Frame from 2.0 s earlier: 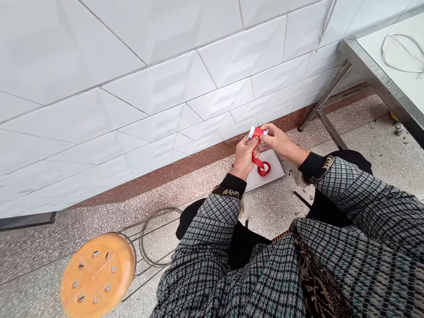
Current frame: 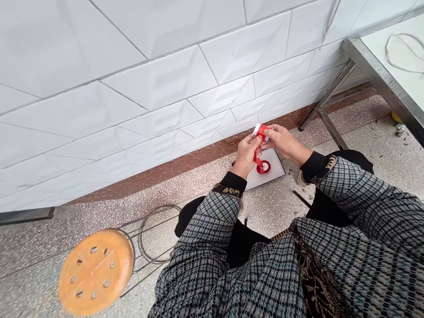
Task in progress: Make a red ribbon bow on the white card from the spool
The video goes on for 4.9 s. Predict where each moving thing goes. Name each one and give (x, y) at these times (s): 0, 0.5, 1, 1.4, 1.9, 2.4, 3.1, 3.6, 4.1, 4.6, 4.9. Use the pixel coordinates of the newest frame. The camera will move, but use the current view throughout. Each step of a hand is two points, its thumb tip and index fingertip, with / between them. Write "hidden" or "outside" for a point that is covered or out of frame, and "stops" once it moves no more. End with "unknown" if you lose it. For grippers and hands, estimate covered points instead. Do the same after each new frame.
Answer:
left hand: (265, 133)/(260, 139) (262, 132)/(260, 143) (265, 136)/(259, 143) (263, 143)/(263, 136) (263, 135)/(257, 140) (263, 134)/(260, 143) (263, 136)/(256, 145) (261, 144)/(260, 142) (262, 133)/(257, 141) stops
right hand: (260, 131)/(264, 132) (266, 129)/(264, 130) (265, 128)/(263, 128) (260, 133)/(258, 137) (259, 136)/(264, 132) (266, 126)/(265, 128) (265, 127)/(262, 130) (260, 132)/(257, 144) (258, 135)/(262, 132) (266, 127)/(265, 130) (267, 128)/(265, 130)

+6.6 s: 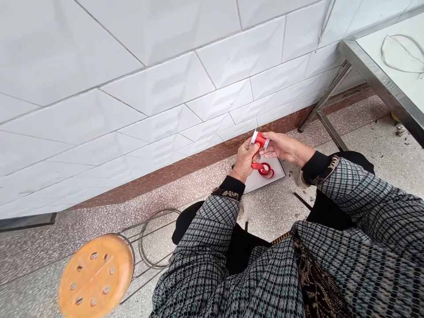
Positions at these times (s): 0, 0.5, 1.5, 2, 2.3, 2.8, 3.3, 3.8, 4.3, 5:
right hand: (260, 134)/(258, 139) (265, 131)/(263, 132) (261, 134)/(257, 138) (256, 143)/(262, 138) (258, 142)/(262, 138) (267, 134)/(265, 136) (265, 135)/(262, 137) (264, 136)/(260, 141) (263, 135)/(263, 138) (265, 135)/(263, 136)

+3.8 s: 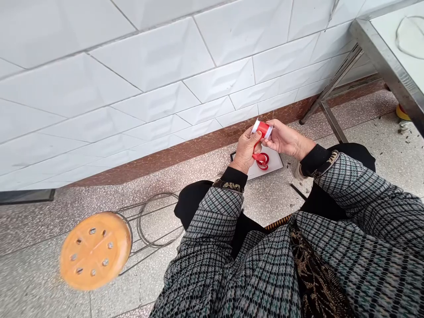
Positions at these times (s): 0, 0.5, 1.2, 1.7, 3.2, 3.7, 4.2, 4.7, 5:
left hand: (262, 128)/(261, 131) (264, 125)/(259, 132) (265, 127)/(261, 131) (262, 126)/(257, 134) (261, 128)/(258, 133) (259, 131)/(259, 133) (266, 130)/(262, 134) (264, 129)/(260, 136) (260, 131)/(256, 141)
right hand: (263, 124)/(259, 128) (263, 122)/(262, 126) (265, 123)/(262, 124) (259, 122)/(260, 127) (265, 122)/(260, 124) (262, 123)/(256, 136) (265, 119)/(268, 122) (265, 120)/(263, 122) (265, 121)/(265, 123)

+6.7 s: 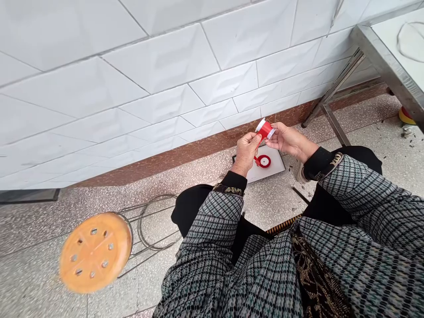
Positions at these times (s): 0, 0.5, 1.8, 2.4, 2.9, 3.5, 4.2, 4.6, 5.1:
left hand: (263, 132)/(259, 141) (265, 134)/(262, 134) (266, 134)/(261, 144) (264, 133)/(262, 143) (266, 136)/(264, 133) (263, 131)/(259, 139) (266, 135)/(260, 143) (265, 137)/(263, 134) (262, 132)/(256, 141)
right hand: (268, 127)/(265, 127) (268, 128)/(264, 128) (268, 127)/(265, 129) (269, 127)/(266, 127) (267, 130)/(261, 134) (260, 133)/(266, 132) (270, 126)/(267, 129) (266, 129)/(262, 132) (260, 133)/(263, 133)

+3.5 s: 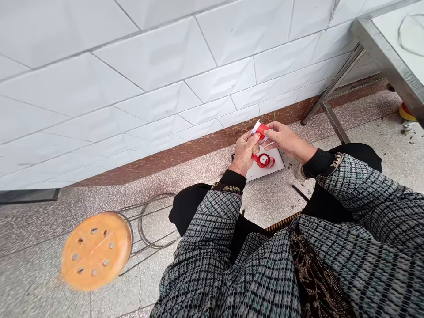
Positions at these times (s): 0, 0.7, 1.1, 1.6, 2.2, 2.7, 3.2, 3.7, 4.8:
left hand: (262, 129)/(257, 137) (264, 133)/(259, 141) (263, 135)/(261, 131) (260, 129)/(254, 139) (263, 132)/(259, 139) (263, 132)/(259, 140) (264, 141)/(265, 132) (264, 129)/(259, 138) (262, 128)/(258, 137)
right hand: (258, 130)/(264, 129) (269, 124)/(266, 126) (265, 127)/(260, 129) (258, 130)/(262, 130) (267, 122)/(266, 125) (269, 121)/(267, 123) (262, 129)/(260, 137) (258, 129)/(264, 131) (267, 124)/(265, 124)

